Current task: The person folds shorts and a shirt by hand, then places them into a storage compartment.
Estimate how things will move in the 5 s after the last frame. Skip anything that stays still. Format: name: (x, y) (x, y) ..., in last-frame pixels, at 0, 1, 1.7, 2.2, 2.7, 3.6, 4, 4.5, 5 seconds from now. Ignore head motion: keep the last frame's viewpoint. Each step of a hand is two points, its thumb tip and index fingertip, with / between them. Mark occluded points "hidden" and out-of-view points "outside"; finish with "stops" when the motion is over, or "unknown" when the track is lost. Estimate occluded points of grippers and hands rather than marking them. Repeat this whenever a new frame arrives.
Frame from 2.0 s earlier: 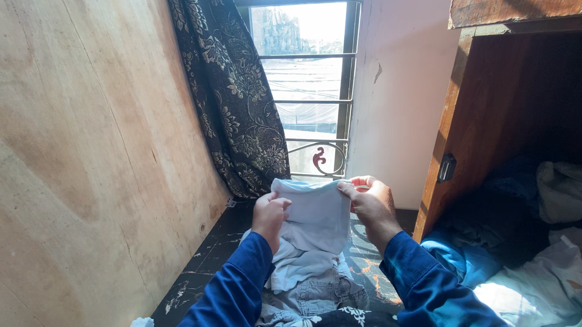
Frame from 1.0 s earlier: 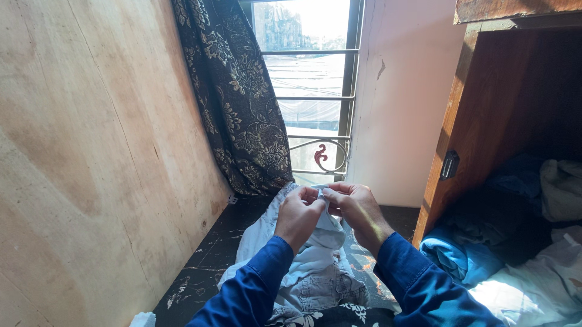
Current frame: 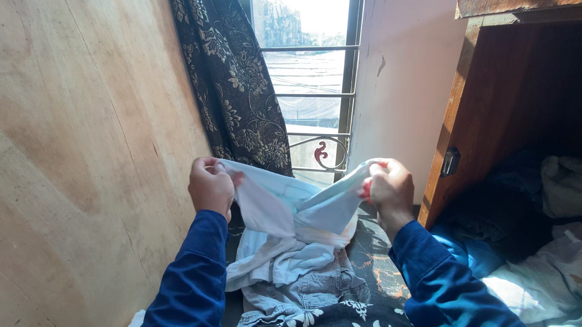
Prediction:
white T-shirt: (293, 223) (282, 210) (258, 199) (300, 255) (300, 254) (308, 259) (302, 251) (303, 246) (312, 214)
left hand: (221, 162)/(222, 161) (181, 168)/(185, 145) (23, 130)/outside (226, 208)/(224, 194) (271, 197)/(256, 182) (296, 223)/(289, 215) (262, 210)/(266, 197) (263, 217)/(265, 210) (274, 174)/(271, 166)
right hand: (370, 167)/(363, 166) (366, 193)/(400, 148) (406, 118)/(523, 79) (364, 209)/(401, 182) (344, 211)/(352, 205) (342, 218)/(339, 210) (353, 212)/(358, 193) (350, 202)/(350, 199) (349, 180)/(363, 159)

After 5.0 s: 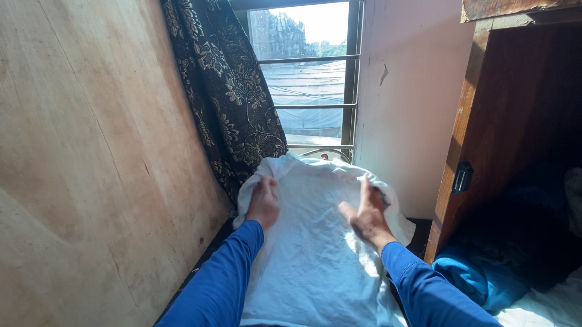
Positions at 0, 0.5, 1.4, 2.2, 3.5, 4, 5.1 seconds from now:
white T-shirt: (314, 236) (312, 261) (292, 262) (316, 269) stops
left hand: (273, 191)/(270, 182) (288, 227)/(278, 228) (336, 254)/(322, 229) (428, 254)/(419, 245) outside outside (561, 191)/(537, 201)
right hand: (353, 198)/(368, 175) (328, 222)/(344, 208) (336, 262)/(350, 231) (435, 240)/(439, 230) outside outside outside

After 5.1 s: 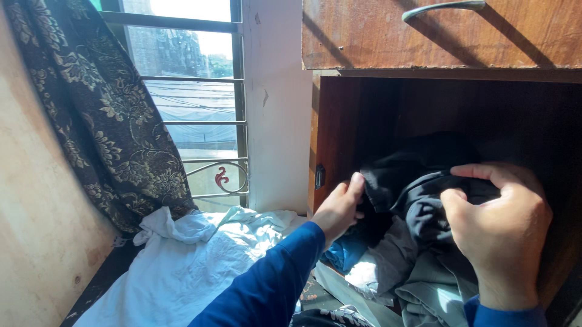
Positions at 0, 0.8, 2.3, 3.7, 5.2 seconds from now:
black shorts: (427, 186) (220, 185) (183, 268) (183, 246) (180, 219)
left hand: (365, 177)/(362, 186) (139, 138)/(163, 136) (161, 313)/(168, 287) (166, 230)/(161, 195) (111, 194)/(107, 175)
right hand: (462, 194)/(468, 179) (244, 161)/(241, 150) (210, 307)/(206, 268) (242, 219)/(240, 196) (240, 185)/(251, 171)

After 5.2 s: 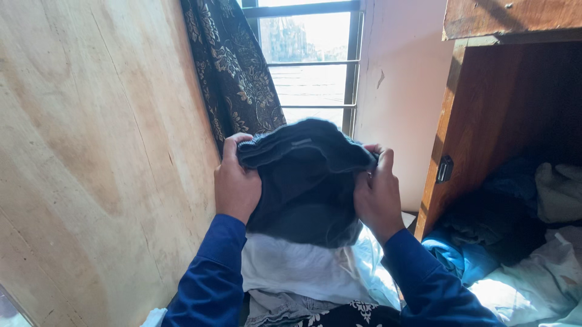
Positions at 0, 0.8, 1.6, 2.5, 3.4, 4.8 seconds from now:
black shorts: (305, 186) (323, 144) (312, 249) (304, 258) (313, 249) (332, 232)
left hand: (251, 156)/(250, 140) (275, 102)/(198, 45) (300, 237)/(286, 221) (250, 209)/(245, 209) (275, 219)/(278, 182) (317, 230)/(306, 209)
right hand: (360, 163)/(371, 150) (343, 133)/(406, 70) (328, 243)/(338, 225) (350, 226)/(355, 228) (349, 228)/(346, 190) (328, 241)/(337, 222)

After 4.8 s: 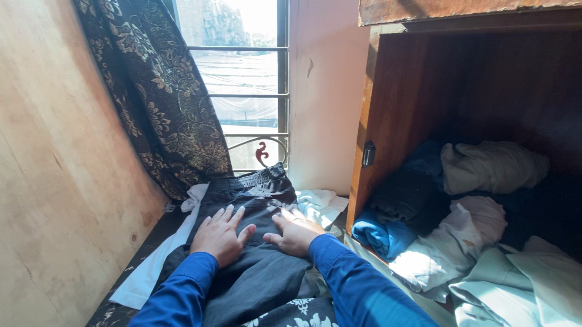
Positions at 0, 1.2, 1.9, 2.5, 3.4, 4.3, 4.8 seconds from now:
light gray drawstring shorts: (518, 289) (518, 289) (518, 289) (518, 289) (486, 260) (295, 190) (229, 194)
left hand: (253, 228)/(241, 207) (272, 237)/(272, 208) (334, 234)/(329, 210) (473, 291)/(481, 259) (506, 231)/(502, 212) (285, 129)/(291, 132) (191, 141)/(196, 146)
right hand: (264, 238)/(274, 216) (281, 237)/(283, 209) (332, 226)/(329, 214) (455, 169)/(453, 165) (506, 174)/(520, 190) (348, 187)/(348, 135) (252, 164)/(249, 146)

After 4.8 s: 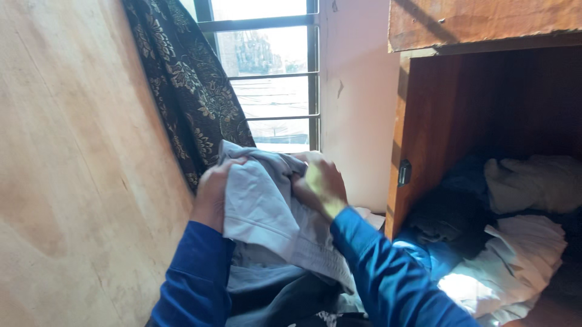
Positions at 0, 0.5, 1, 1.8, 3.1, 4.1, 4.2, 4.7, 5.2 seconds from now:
light gray drawstring shorts: (271, 209) (272, 232) (282, 232) (271, 210) (256, 202) (284, 203) (290, 247) stops
left hand: (240, 160)/(245, 164) (227, 181)/(240, 178) (240, 184)/(233, 185) (225, 191)/(220, 170) (183, 154)/(178, 150) (241, 162)/(208, 124) (258, 213)/(249, 183) (276, 239)/(263, 222) (279, 245)/(266, 227)
right hand: (293, 180)/(290, 164) (306, 248)/(302, 222) (323, 206)/(317, 206) (321, 192)/(319, 186) (344, 184)/(329, 177) (316, 169)/(348, 131) (315, 211)/(331, 190) (297, 246)/(309, 229) (296, 263)/(305, 236)

